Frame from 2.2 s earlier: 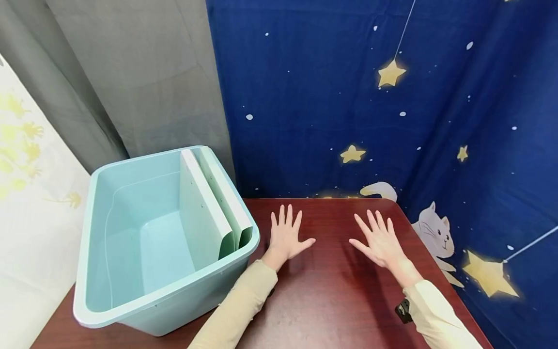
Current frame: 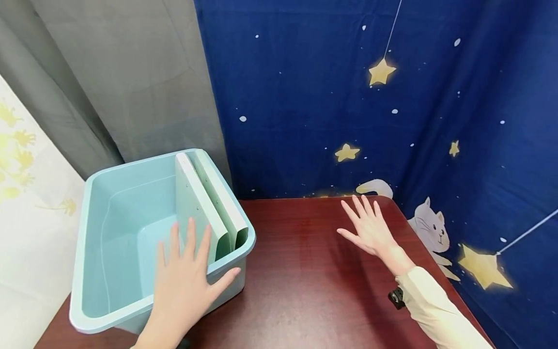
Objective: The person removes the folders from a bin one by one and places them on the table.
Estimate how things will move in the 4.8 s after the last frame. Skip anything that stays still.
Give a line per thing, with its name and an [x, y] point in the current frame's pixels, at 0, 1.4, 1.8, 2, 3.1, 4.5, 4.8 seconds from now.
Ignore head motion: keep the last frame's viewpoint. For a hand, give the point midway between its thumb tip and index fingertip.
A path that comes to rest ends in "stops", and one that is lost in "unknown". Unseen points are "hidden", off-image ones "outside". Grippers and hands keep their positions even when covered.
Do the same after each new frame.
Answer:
left hand: [218, 248] [186, 290] stops
right hand: [337, 217] [291, 213] [270, 216] [263, 217] [237, 218] [209, 230] [210, 233]

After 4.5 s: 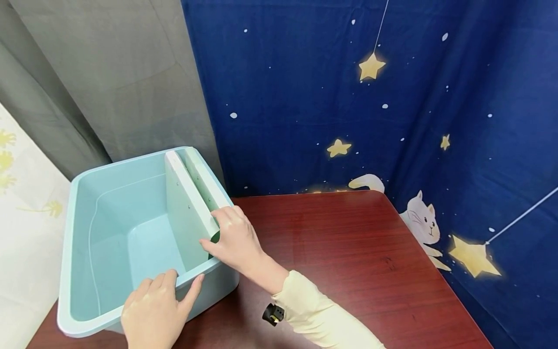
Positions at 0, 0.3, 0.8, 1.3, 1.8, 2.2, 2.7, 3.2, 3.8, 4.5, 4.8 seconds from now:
pale green folder: [188, 211] [188, 211] [184, 212] [183, 213] [180, 213] [173, 211] [183, 202] [195, 189] [204, 175] [224, 156] [239, 150]
right hand: [201, 228] [203, 231] [202, 232] [200, 232] [199, 222] [204, 216] [223, 199] [241, 184] [264, 173] [297, 162] [313, 158]

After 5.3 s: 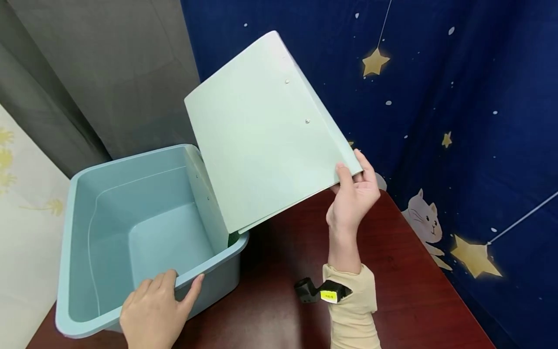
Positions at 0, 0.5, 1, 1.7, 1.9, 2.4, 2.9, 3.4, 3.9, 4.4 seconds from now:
pale green folder: [262, 137] [285, 138] [289, 152] [282, 172] [282, 178] [284, 189] [287, 194] [289, 201] [288, 211] [287, 215]
right hand: [343, 156] [361, 159] [354, 165] [340, 180] [338, 185] [336, 196] [337, 205] [337, 213] [331, 220] [327, 226]

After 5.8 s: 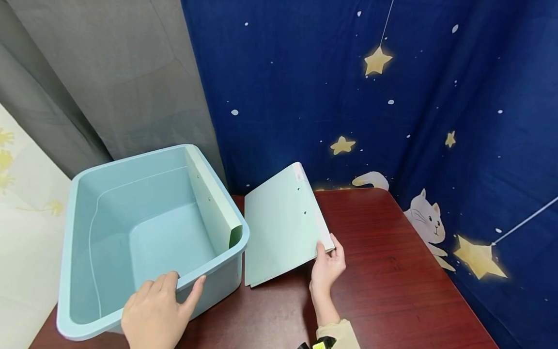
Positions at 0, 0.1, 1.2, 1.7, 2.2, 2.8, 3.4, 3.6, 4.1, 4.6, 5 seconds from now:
pale green folder: [284, 226] [284, 227] [282, 232] [282, 234] [283, 234] stops
right hand: [321, 239] [321, 240] [320, 245] [320, 247] [321, 248] [323, 248] [318, 240] [315, 239] [307, 234] [298, 224] [287, 215]

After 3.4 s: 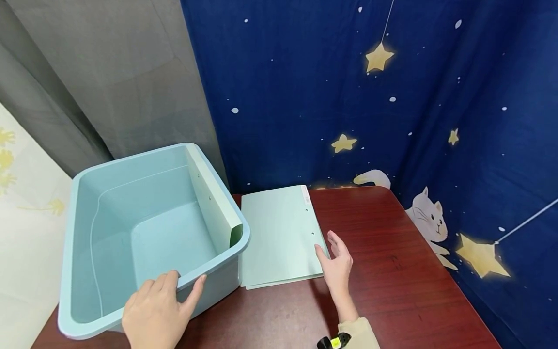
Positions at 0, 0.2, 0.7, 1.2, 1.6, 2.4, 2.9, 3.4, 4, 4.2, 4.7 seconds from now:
right hand: [319, 239] [316, 238] [308, 233] [298, 223] [288, 214] [260, 204] [238, 213] [230, 217] [225, 220] stops

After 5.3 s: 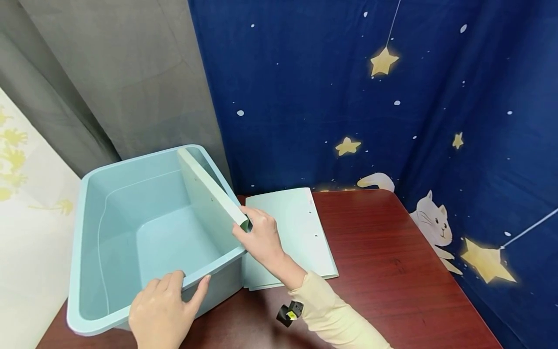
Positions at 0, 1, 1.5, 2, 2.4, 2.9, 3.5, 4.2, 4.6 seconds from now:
pale green folder: [209, 206] [204, 200] [208, 191] [216, 172] [223, 160] [242, 139] [272, 131] [308, 141] [321, 150]
right hand: [231, 217] [237, 200] [250, 188] [266, 175] [279, 167] [306, 157] [341, 152] [375, 162] [387, 172]

